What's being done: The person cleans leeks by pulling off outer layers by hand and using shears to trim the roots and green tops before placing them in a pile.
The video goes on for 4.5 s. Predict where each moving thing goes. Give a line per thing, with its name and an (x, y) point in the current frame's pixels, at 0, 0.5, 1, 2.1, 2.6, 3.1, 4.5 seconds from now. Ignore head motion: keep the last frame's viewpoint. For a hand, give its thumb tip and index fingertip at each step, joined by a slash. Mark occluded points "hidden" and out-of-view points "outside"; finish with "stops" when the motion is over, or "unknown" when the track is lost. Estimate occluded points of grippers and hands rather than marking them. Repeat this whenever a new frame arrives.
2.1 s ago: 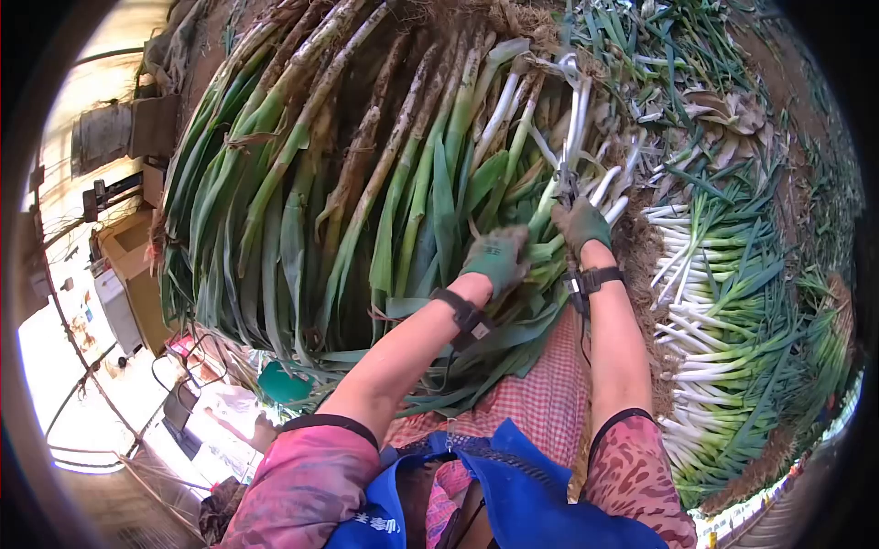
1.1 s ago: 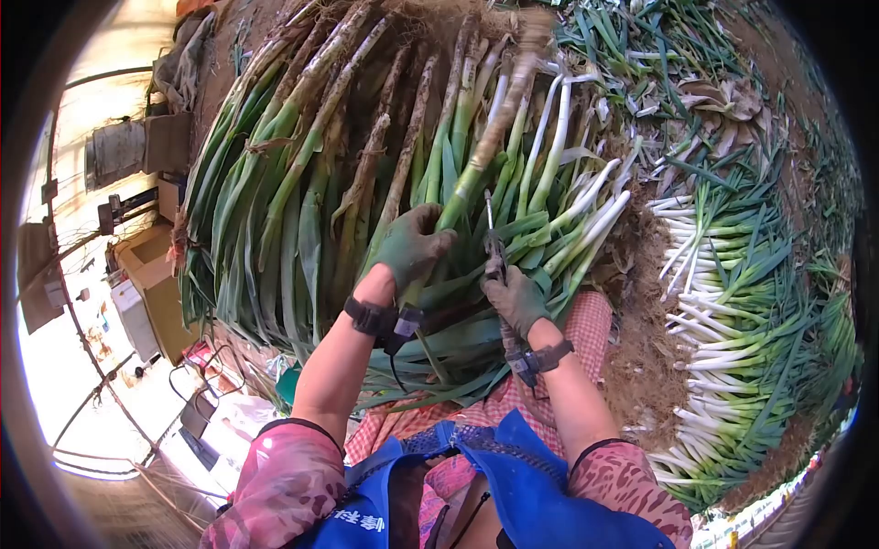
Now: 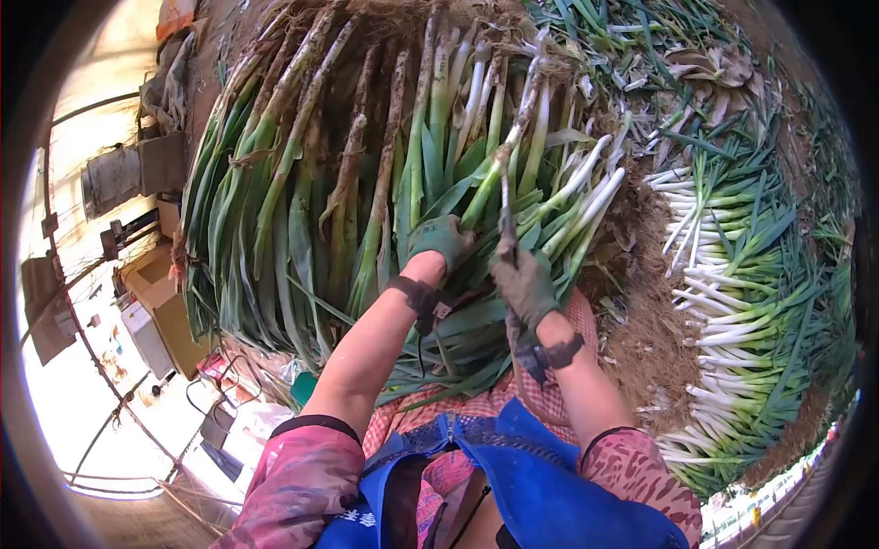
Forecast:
metal air gun with hose: (507, 231) (525, 169) (536, 142) (472, 195) (501, 233) (505, 184) (506, 185)
leek: (488, 185) (484, 192) (494, 191) (529, 167) stops
leek: (416, 144) (416, 144) (416, 144) (452, 146) (473, 148) (490, 149) (521, 140)
leek: (438, 117) (438, 117) (438, 117) (444, 111) (465, 120) (465, 120) (481, 131)
left hand: (473, 237)/(457, 227) (466, 255)/(450, 246) (482, 276)/(455, 245) (447, 218)/(432, 192) (467, 220)/(445, 200) (486, 234)/(462, 216) (479, 198)/(464, 183)
right hand: (494, 260)/(504, 265) (509, 190)/(522, 200) (525, 160)/(543, 168) (462, 221)/(481, 221) (493, 267)/(504, 264) (497, 206)/(513, 211) (502, 216)/(513, 214)

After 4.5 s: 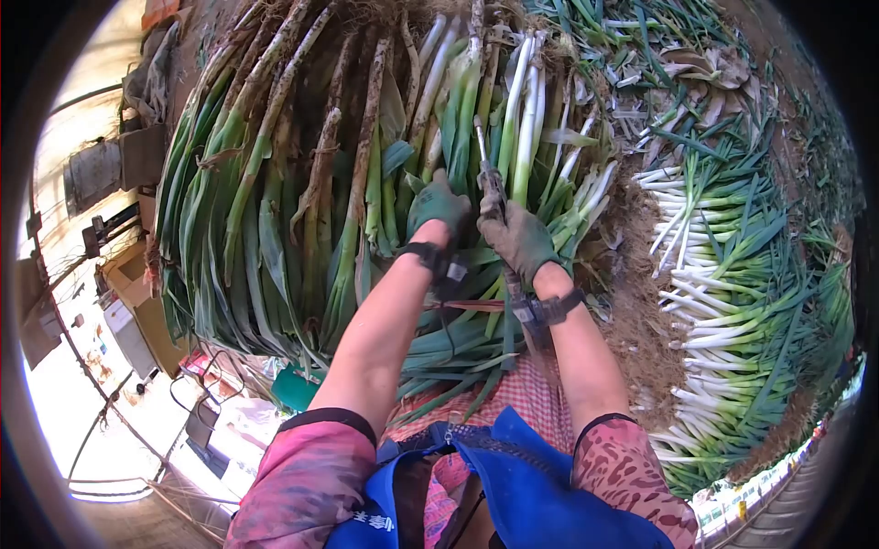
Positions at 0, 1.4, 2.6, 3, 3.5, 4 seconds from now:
metal air gun with hose: (490, 185) (479, 100) (528, 235) (436, 289) (433, 270) (423, 191)
leek: (464, 126) (456, 171) (525, 149) stops
leek: (357, 199) hidden (370, 210) (394, 194) (397, 186) (387, 185)
left hand: (461, 198)/(445, 181) (447, 262)/(445, 235) (383, 238)/(368, 226) (416, 238)/(409, 224) (421, 248)/(414, 240) (421, 253)/(417, 244)
right hand: (484, 219)/(497, 216) (462, 121)/(486, 130) (514, 257)/(532, 261) (437, 321)/(446, 314) (434, 299)/(452, 299) (414, 206)/(440, 208)

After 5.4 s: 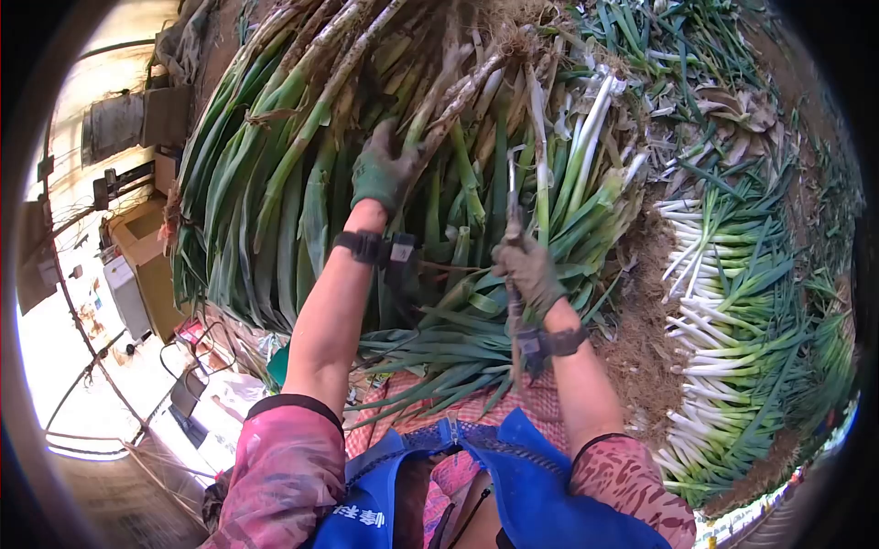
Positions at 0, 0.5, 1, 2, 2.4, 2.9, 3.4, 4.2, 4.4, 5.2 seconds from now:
metal air gun with hose: (515, 222) (443, 264) (444, 272) (464, 207) (457, 247) (522, 248) (521, 238) (544, 212) (553, 224) (512, 186)
leek: (418, 126) (432, 153) (425, 161) (441, 178) (421, 210) (247, 321) hidden hidden hidden hidden
leek: (433, 140) (434, 159) (434, 159) (434, 159) hidden hidden hidden (451, 194) (478, 205) (496, 204)
left hand: (422, 150)/(400, 129) (425, 237)/(398, 216) (413, 230)/(396, 217) (431, 257)/(411, 242) (414, 291)/(412, 277) (251, 391)/(238, 385) (301, 299)/(283, 278) (452, 228)/(435, 219) (451, 284)/(437, 267) (471, 266)/(469, 254)
right hand: (499, 248)/(499, 246) (436, 297)/(445, 296) (439, 302)/(448, 293) (451, 242)/(463, 243) (449, 284)/(459, 274) (513, 268)/(519, 260) (508, 271)/(518, 266) (527, 228)/(530, 236) (541, 215)/(537, 225) (495, 209)/(508, 210)

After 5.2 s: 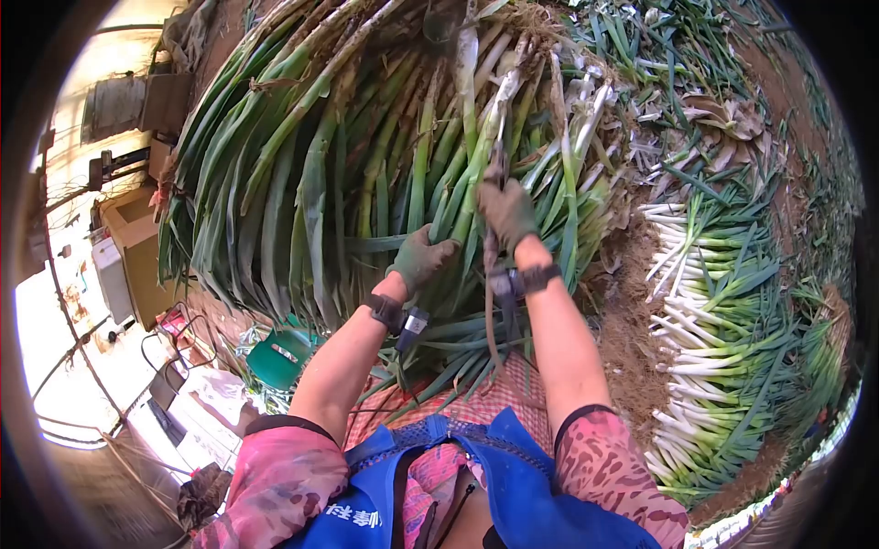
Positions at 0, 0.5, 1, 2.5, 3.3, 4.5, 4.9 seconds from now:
metal air gun with hose: (496, 167) (488, 195) (505, 126) (468, 265) (493, 169) (443, 258) (449, 195)
leek: (478, 167) (472, 168) (469, 163) (510, 155) (510, 155) hidden hidden
leek: hidden hidden hidden (469, 163) (462, 209) (519, 196) (519, 196)
leek: hidden hidden hidden (369, 141) (369, 141) (416, 173) (436, 170)
left hand: (453, 242)/(452, 234) (443, 250)/(442, 246) (438, 256)/(440, 247) (449, 225)/(446, 211) (440, 272)/(446, 248) (427, 235)/(395, 217) (452, 260)/(438, 229)
right hand: (479, 188)/(492, 192) (476, 211)/(483, 219) (494, 142)/(502, 155) (458, 300)/(464, 294) (479, 192)/(489, 200) (436, 294)/(446, 284) (440, 222)/(457, 219)

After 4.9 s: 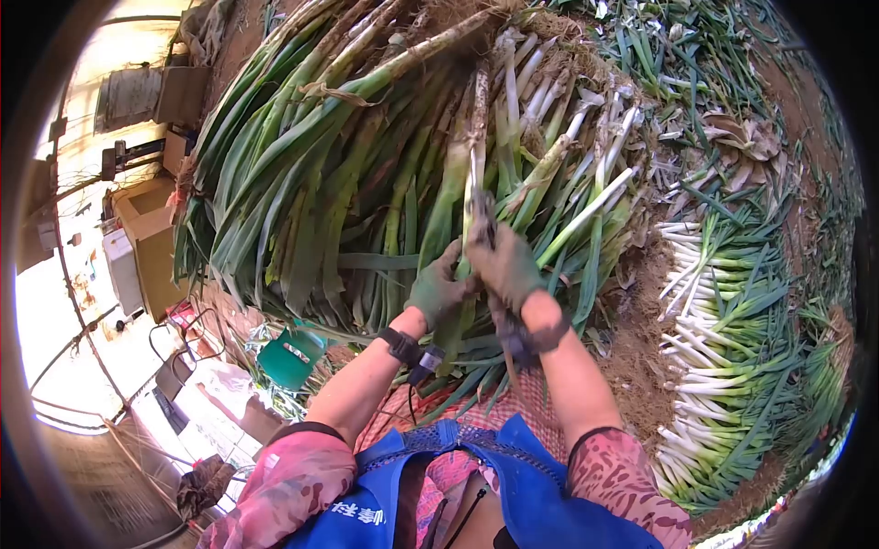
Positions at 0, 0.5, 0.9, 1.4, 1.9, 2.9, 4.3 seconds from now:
metal air gun with hose: (482, 217) (492, 218) (499, 206) (532, 220) (504, 279) (569, 179) (508, 260)
leek: (471, 192) (472, 221) (474, 226) (530, 233) (530, 233) hidden hidden
leek: (378, 78) (378, 78) (378, 78) (414, 112) (505, 171) (529, 218) (573, 237)
left hand: (481, 280)/(467, 247) (472, 296)/(473, 265) (469, 296)/(471, 270) (348, 169)/(330, 133) (480, 233)/(471, 225) (493, 283)/(491, 276) (497, 319)/(496, 307)
right hand: (473, 244)/(488, 240) (482, 239)/(500, 239) (488, 227)/(503, 227) (517, 243)/(526, 251) (492, 313)/(496, 310) (554, 183)/(552, 202) (497, 287)/(503, 289)

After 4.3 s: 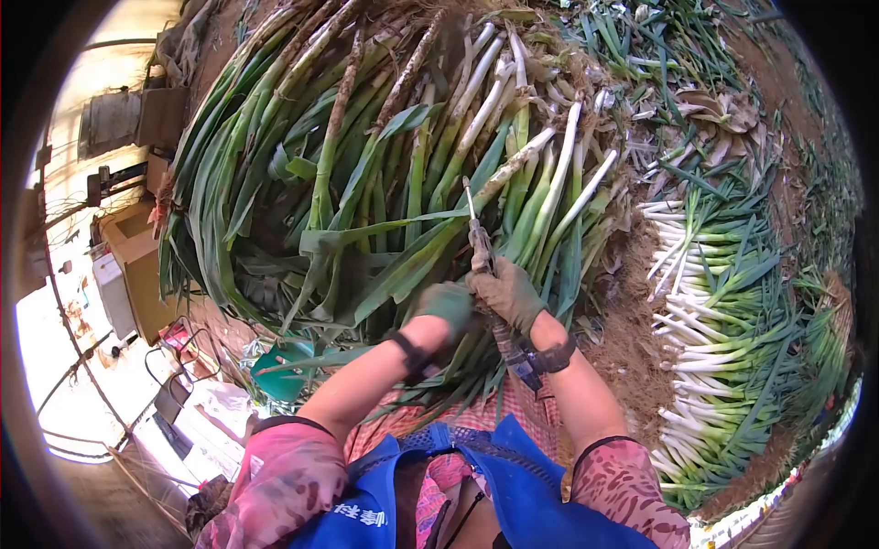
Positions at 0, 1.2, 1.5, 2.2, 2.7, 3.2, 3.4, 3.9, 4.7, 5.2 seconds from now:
metal air gun with hose: (479, 247) (465, 255) (464, 250) (480, 215) (489, 148) (477, 165) (510, 196) (456, 249) (469, 124) (456, 209)
leek: (481, 202) (501, 208) stops
leek: (385, 117) (433, 158) (454, 174) (454, 169) (462, 180) (492, 202) (499, 154) stops
leek: hidden (423, 139) (423, 139) (423, 139) (423, 139) (423, 139) (423, 139) (431, 152) (436, 160) (443, 165)
left hand: (475, 308)/(474, 296) (414, 224)/(393, 211) (429, 253)/(410, 239) (447, 265)/(443, 258) (451, 270)/(445, 268) (478, 289)/(474, 278) (440, 218)/(417, 195) (439, 224)/(428, 217) (438, 236)/(433, 227) (454, 271)/(445, 270)
right hand: (470, 275)/(478, 277) (454, 279)/(458, 279) (455, 279)/(463, 280) (470, 237)/(481, 232) (475, 170)/(499, 175) (473, 189)/(495, 187) (497, 216)/(516, 218) (448, 270)/(455, 276) (450, 141)/(473, 145) (450, 234)/(473, 230)

